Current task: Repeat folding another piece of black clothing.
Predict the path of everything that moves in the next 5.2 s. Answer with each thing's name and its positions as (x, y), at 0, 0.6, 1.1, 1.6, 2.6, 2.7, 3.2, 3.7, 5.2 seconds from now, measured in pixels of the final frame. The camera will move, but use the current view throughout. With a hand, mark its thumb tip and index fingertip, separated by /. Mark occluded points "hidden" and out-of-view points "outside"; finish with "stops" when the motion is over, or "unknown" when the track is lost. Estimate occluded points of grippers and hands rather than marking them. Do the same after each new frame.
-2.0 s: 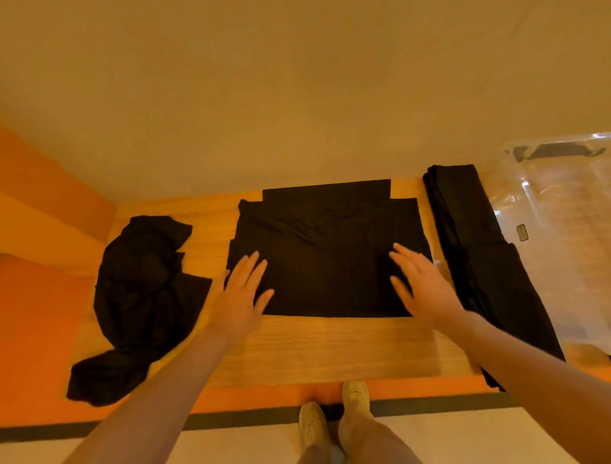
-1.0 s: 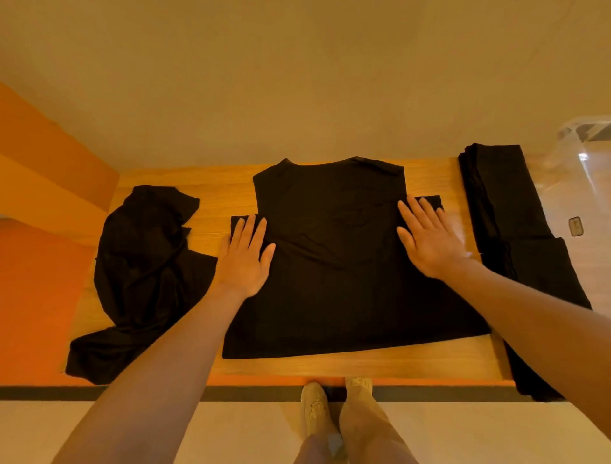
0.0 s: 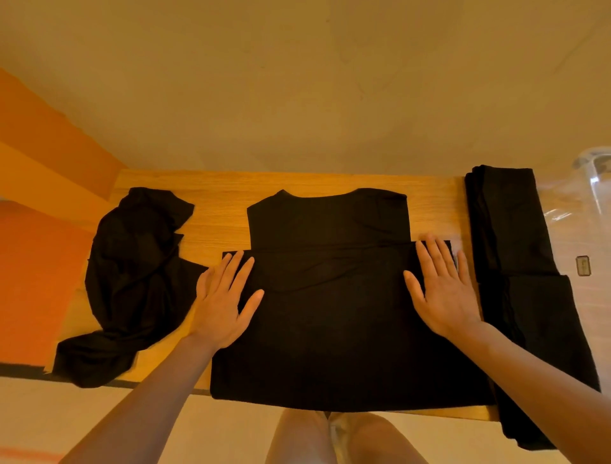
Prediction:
black sleeveless top: (339, 301) (343, 308) (341, 282) (334, 278) (334, 278) (334, 278) (334, 278) (334, 278) (328, 262)
left hand: (258, 288)/(249, 259) (232, 260)/(228, 258) (218, 199)/(214, 185) (314, 231)/(310, 203) (254, 283)/(242, 252) (248, 286)/(235, 256) (265, 364)/(254, 326) (245, 398)/(228, 351) (186, 243)/(186, 236)
right hand: (409, 271)/(422, 239) (430, 246)/(434, 238) (448, 178)/(449, 170) (339, 223)/(341, 197) (398, 274)/(412, 245) (403, 277)/(416, 247) (403, 370)/(411, 330) (416, 400)/(435, 348) (455, 233)/(454, 227)

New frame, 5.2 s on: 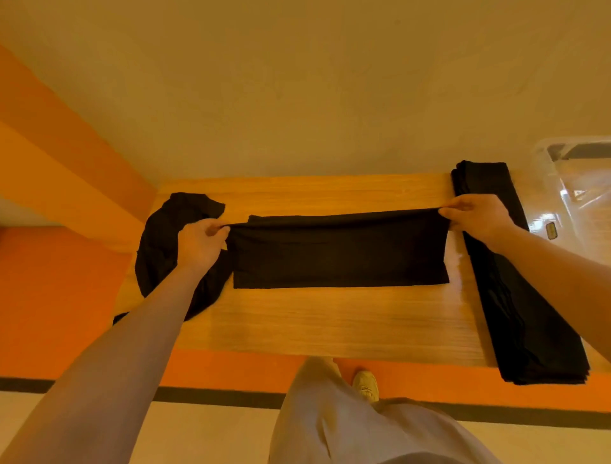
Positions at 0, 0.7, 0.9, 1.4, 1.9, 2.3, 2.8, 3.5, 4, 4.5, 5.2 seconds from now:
black sleeveless top: (339, 251) (334, 225) (333, 224) (335, 224) (336, 223) (339, 231) (342, 234) (341, 189) (342, 87) (343, 125) (347, 194)
left hand: (226, 224)/(225, 221) (300, 186)/(300, 187) (332, 206)/(334, 202) (337, 234)/(346, 223) (334, 227)/(347, 229) (344, 195)/(331, 191) (341, 189)/(336, 185) (311, 121)/(314, 124) outside (274, 22)/(259, 30) (297, 232)/(299, 223)
right hand: (443, 208)/(442, 206) (369, 190)/(370, 193) (338, 205)/(337, 206) (343, 226)/(339, 225) (349, 232)/(347, 224) (349, 240)/(347, 231) (341, 241)/(339, 232) (393, 202)/(395, 191) (468, 6)/outside (455, 5)/(443, 11) (407, 220)/(398, 207)

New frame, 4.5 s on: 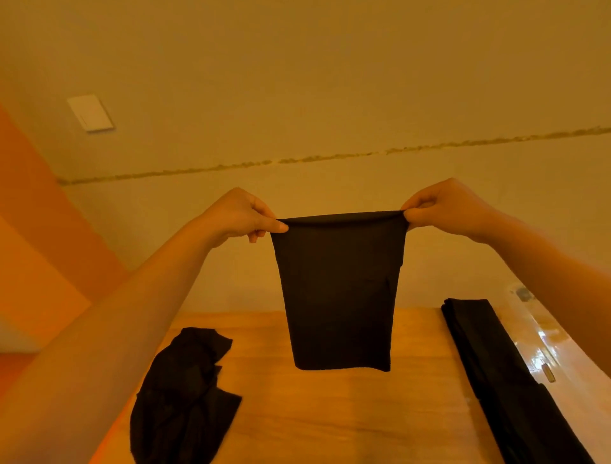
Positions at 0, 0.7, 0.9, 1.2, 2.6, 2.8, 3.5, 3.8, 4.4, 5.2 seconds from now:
black sleeveless top: (339, 289) (347, 339) (352, 374) (353, 400) (366, 427) (368, 431) (369, 416) stops
left hand: (288, 226)/(277, 229) (302, 376)/(304, 367) (310, 459)/(312, 454) outside (341, 453)/(332, 414) (343, 451)/(334, 416) (359, 375)/(350, 343) (353, 375)/(342, 341) (335, 368)/(320, 334) outside
right hand: (408, 214)/(401, 216) (406, 363)/(395, 350) (420, 461)/(405, 440) outside (396, 436)/(404, 397) (394, 439)/(399, 404) (375, 364)/(379, 341) (387, 365)/(395, 340) (390, 359)/(394, 335) outside

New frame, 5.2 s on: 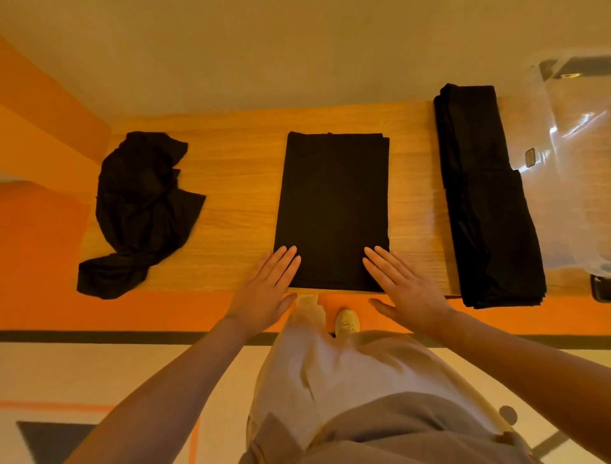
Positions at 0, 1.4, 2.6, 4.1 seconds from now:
black sleeveless top: (334, 210) (334, 205) (332, 203) (333, 195)
left hand: (297, 297)/(295, 256) (283, 213)/(281, 217) (307, 243)/(295, 219) (278, 160)/(288, 148)
right hand: (369, 294)/(369, 257) (384, 213)/(387, 213) (356, 236)/(371, 209) (375, 162)/(369, 151)

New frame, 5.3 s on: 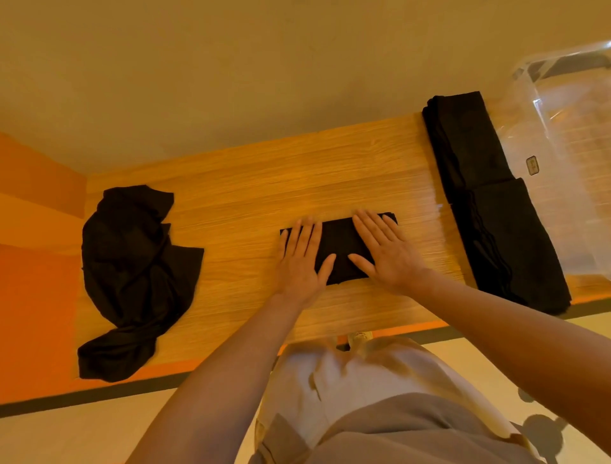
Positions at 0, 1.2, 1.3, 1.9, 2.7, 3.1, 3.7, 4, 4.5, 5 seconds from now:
black sleeveless top: (342, 249) (339, 257) (336, 258) (365, 227) (471, 140) (473, 137) (461, 136) stops
left hand: (330, 254)/(313, 225) (302, 239)/(302, 230) (301, 238)/(303, 229) (328, 188)/(329, 173) (482, 79)/(492, 57) (474, 132)/(480, 117) (462, 164)/(468, 147) (394, 213)/(390, 195) (319, 281)/(302, 259) (220, 319)/(207, 298)
right hand: (353, 251)/(359, 217) (371, 251)/(374, 227) (370, 253)/(372, 241) (409, 239)/(416, 229) (515, 158)/(524, 165) (480, 173)/(503, 160) (457, 198)/(479, 178) (436, 217)/(443, 190) (354, 277)/(346, 253) (268, 319)/(249, 289)

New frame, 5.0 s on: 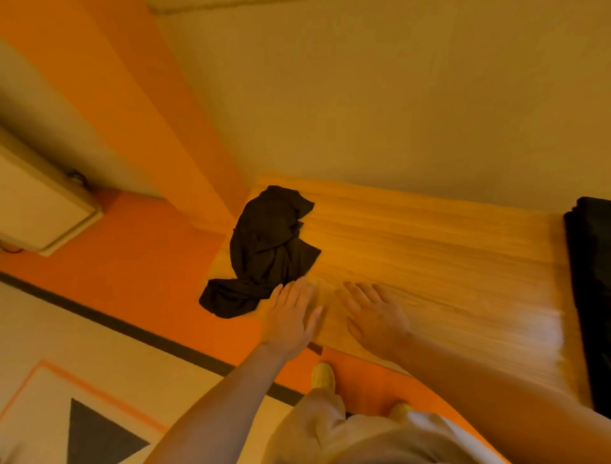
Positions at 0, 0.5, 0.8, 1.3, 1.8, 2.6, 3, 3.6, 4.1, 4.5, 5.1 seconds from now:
black sleeveless top: (265, 249) (265, 249) (267, 243) (267, 234) (266, 232) (246, 216) (240, 213) (256, 160) (342, 34) outside (512, 11)
left hand: (320, 304)/(311, 287) (258, 292)/(252, 273) (255, 278)/(250, 279) (226, 245)/(227, 240) (218, 228)/(218, 228) (141, 189)/(148, 185) (153, 182)/(150, 181) (209, 51)/(216, 56) outside outside outside
right hand: (351, 329)/(345, 296) (287, 305)/(280, 279) (297, 298)/(287, 283) (313, 217)/(307, 208) (298, 221)/(300, 207) (326, 193)/(318, 189) (324, 164)/(315, 159) (306, 44)/(289, 36) outside outside outside

